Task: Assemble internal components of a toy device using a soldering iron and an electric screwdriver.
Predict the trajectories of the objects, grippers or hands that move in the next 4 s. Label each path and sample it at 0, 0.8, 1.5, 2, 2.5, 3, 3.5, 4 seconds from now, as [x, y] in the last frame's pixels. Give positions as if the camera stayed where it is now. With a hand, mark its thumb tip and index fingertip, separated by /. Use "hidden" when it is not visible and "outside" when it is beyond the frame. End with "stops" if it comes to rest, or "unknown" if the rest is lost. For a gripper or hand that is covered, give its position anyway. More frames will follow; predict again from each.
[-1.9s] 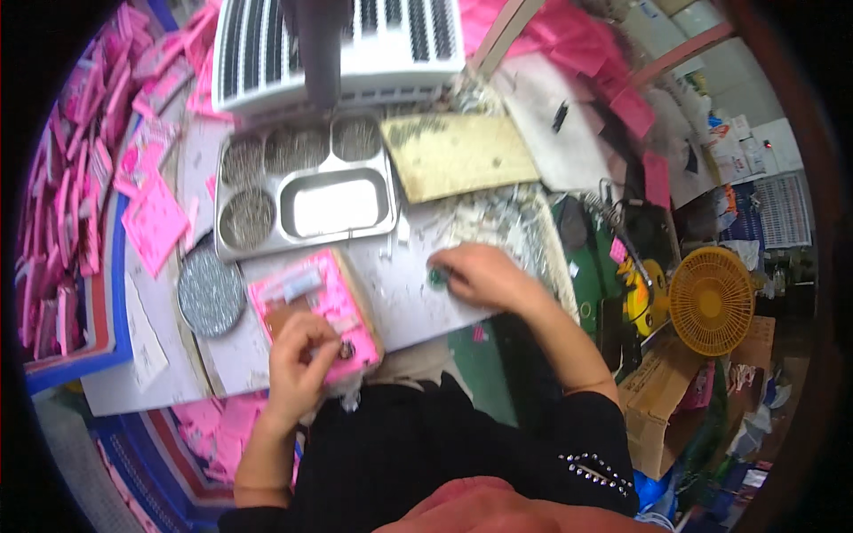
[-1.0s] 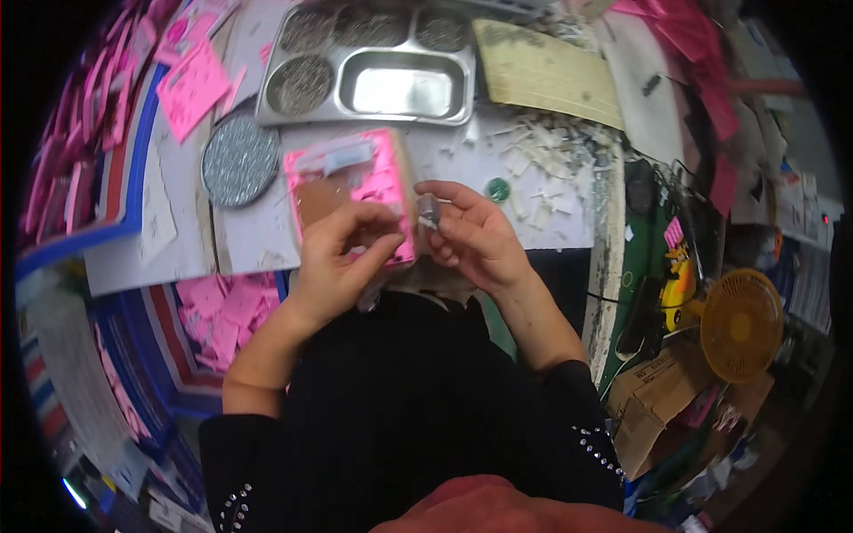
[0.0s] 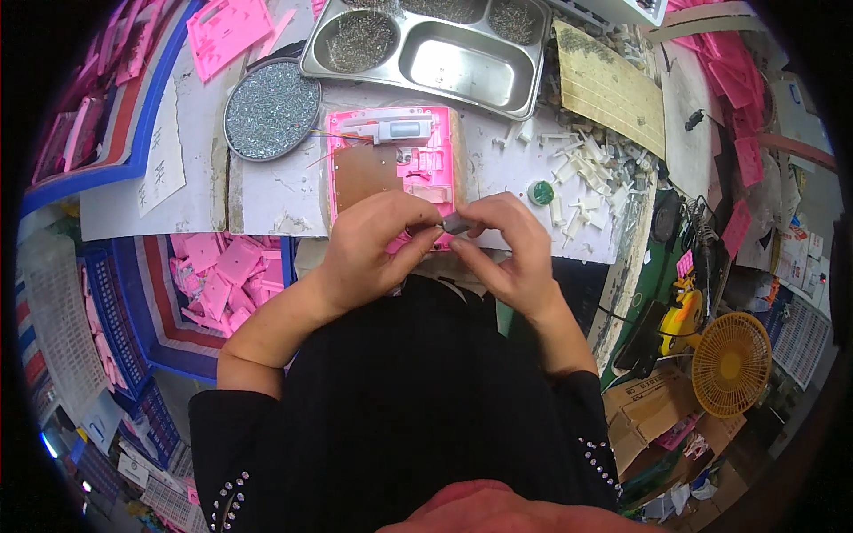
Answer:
small silver DC motor: [454, 223] [434, 235] [428, 211] [441, 162] [441, 160] hidden hidden hidden
thin yellow wire: hidden hidden hidden [360, 153] [360, 168] [359, 171] [398, 164] [423, 147]
left hand: [432, 232]/[436, 212] [416, 241]/[413, 229] [408, 230]/[397, 209] [351, 173]/[342, 152] [358, 178]/[351, 169] [354, 179]/[348, 172] [322, 180]/[315, 151] [408, 155]/[418, 147]
right hand: [451, 242]/[458, 205] [443, 251]/[447, 231] [443, 222]/[442, 200] [451, 176]/[449, 153] [450, 173]/[448, 151] [390, 157]/[383, 147] [406, 159]/[397, 147] [430, 155]/[433, 140]

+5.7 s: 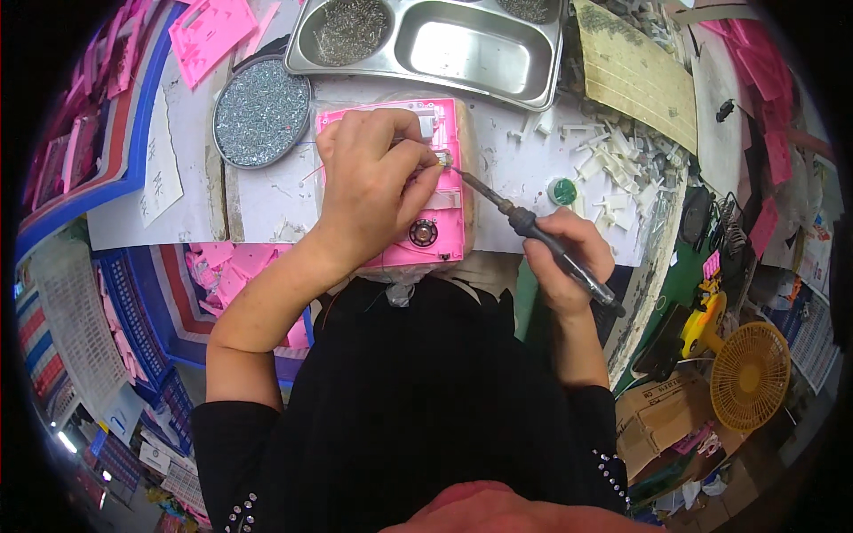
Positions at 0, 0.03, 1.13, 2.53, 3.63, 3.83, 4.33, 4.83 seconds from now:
black-handled soldering iron: [544, 239] [543, 238] [545, 244] [553, 207] [556, 209] [546, 246] [536, 244] [538, 243]
right hand: [522, 244]/[540, 222] [518, 243]/[536, 223] [524, 246]/[544, 230] [527, 229]/[549, 186] [521, 212]/[546, 182] [524, 247]/[541, 227] [510, 241]/[523, 221] [514, 245]/[527, 223]

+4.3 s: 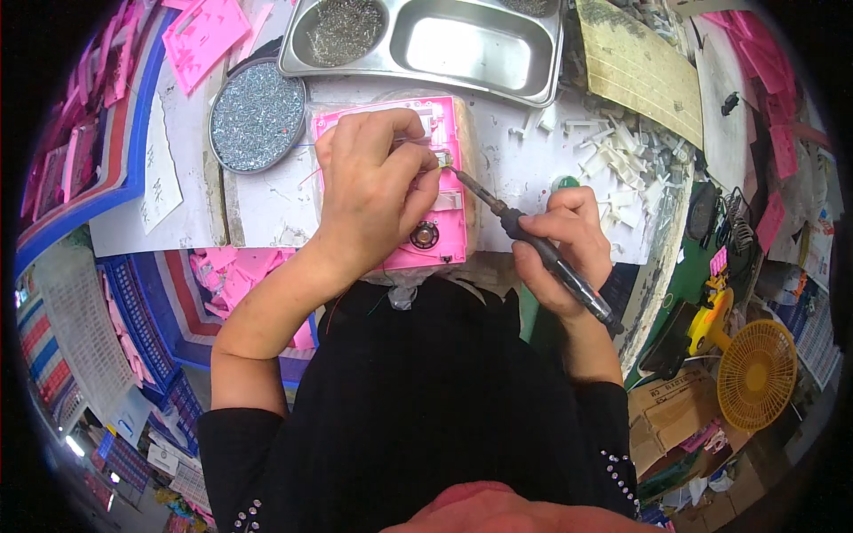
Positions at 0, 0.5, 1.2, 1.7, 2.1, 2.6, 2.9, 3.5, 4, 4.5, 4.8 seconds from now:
black-handled soldering iron: [540, 245] [543, 244] [550, 239] [560, 234] [548, 233] [540, 229] [535, 228] [546, 232] [545, 231] [550, 230] [564, 223]
right hand: [513, 242]/[526, 222] [517, 246]/[531, 224] [526, 240]/[541, 214] [536, 237]/[552, 212] [524, 235]/[539, 208] [513, 227]/[527, 205] [509, 228]/[522, 204] [522, 232]/[536, 209] [517, 229]/[531, 207] [526, 228]/[541, 207] [547, 223]/[563, 203]

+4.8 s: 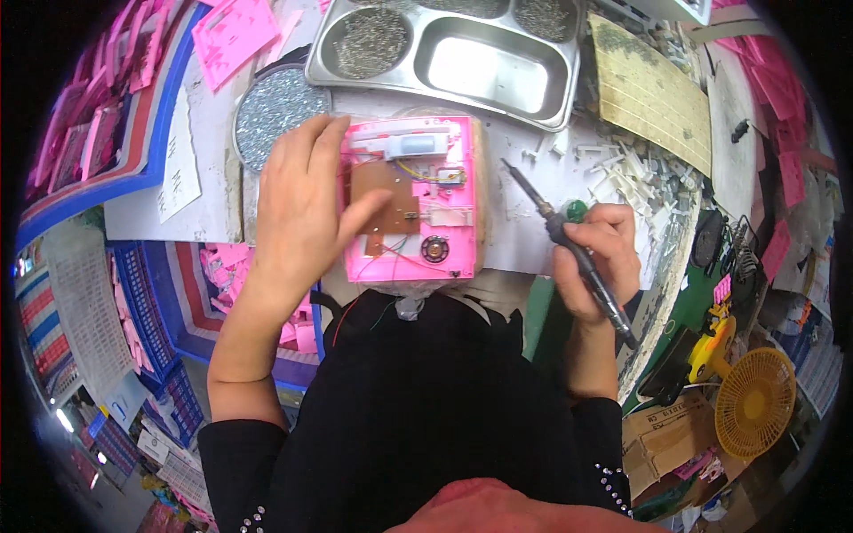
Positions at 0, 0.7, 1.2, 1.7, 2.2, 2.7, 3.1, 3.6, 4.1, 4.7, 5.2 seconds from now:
black-handled soldering iron: [570, 245] [476, 140] [454, 131] [455, 139] [532, 205] [507, 240] [502, 238] [514, 238] [517, 236] [503, 225] [502, 225]
left hand: [374, 184]/[359, 126] [405, 165]/[407, 158] [405, 169]/[408, 166] [403, 166]/[403, 162] [401, 174]/[389, 173] [401, 170]/[390, 171] [398, 171]/[386, 170] [400, 171]/[389, 172] [400, 171]/[389, 172] stops
right hand: [554, 245]/[570, 226] [440, 169]/[449, 102] [418, 152]/[417, 90] [425, 158]/[421, 103] [504, 210]/[525, 182] [488, 238]/[490, 215] [483, 231]/[480, 213] [496, 234]/[496, 214] [494, 232]/[495, 212] [484, 222]/[480, 204] [483, 220]/[478, 201]

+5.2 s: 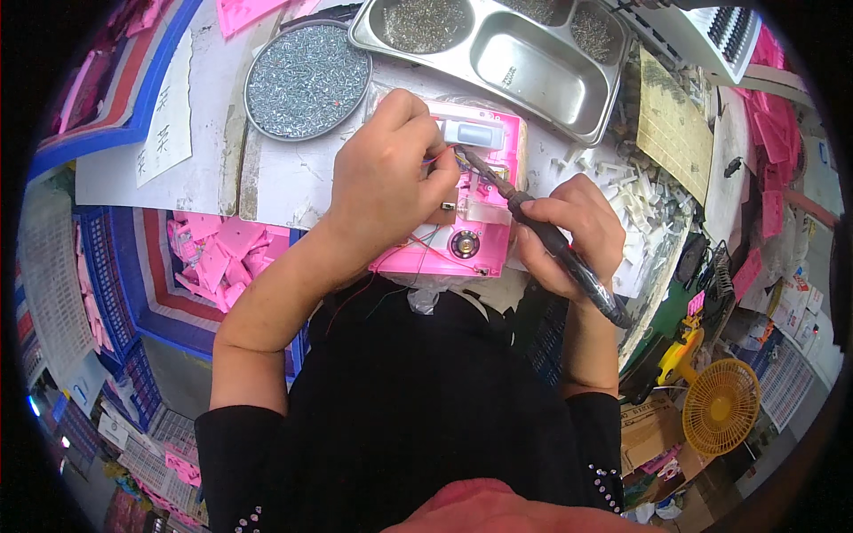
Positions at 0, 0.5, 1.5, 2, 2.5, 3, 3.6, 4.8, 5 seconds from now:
black-handled soldering iron: [544, 229] [550, 233] [600, 251] [527, 182] [609, 254] [571, 285] [561, 291] [563, 290] [623, 305]
left hand: [443, 154]/[430, 153] [441, 152]/[430, 151] [473, 207]/[483, 196] [468, 192]/[464, 187] [456, 223]/[458, 210] [451, 224]/[459, 213] unknown
right hand: [520, 221]/[529, 204] [522, 230]/[535, 210] [582, 246]/[606, 226] [496, 191]/[513, 148] [590, 263]/[614, 234] [543, 283]/[551, 266] [538, 286]/[547, 271] [535, 284]/[545, 267] [609, 305]/[620, 283]

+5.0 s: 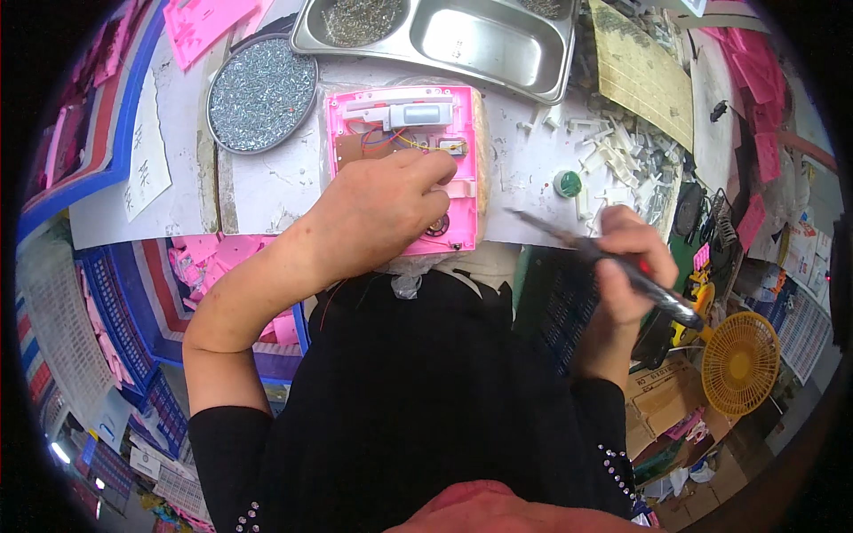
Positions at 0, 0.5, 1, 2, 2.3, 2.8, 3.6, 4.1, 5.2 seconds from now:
black-handled soldering iron: [613, 263] [726, 311] hidden hidden hidden hidden hidden hidden hidden
left hand: [424, 214]/[427, 200] [410, 205]/[414, 197] [417, 209]/[422, 197] [420, 193]/[438, 161] [424, 174]/[441, 142] [435, 184]/[455, 148] [432, 186]/[466, 146] [371, 264]/[338, 259] [377, 265]/[369, 263]
right hand: [598, 265]/[607, 240] [733, 315]/[731, 317] [694, 258]/[695, 242] [471, 163]/[486, 157] [457, 146]/[479, 150] [475, 155]/[482, 152] [479, 142]/[480, 149] [433, 248]/[435, 235] [379, 260]/[381, 247]

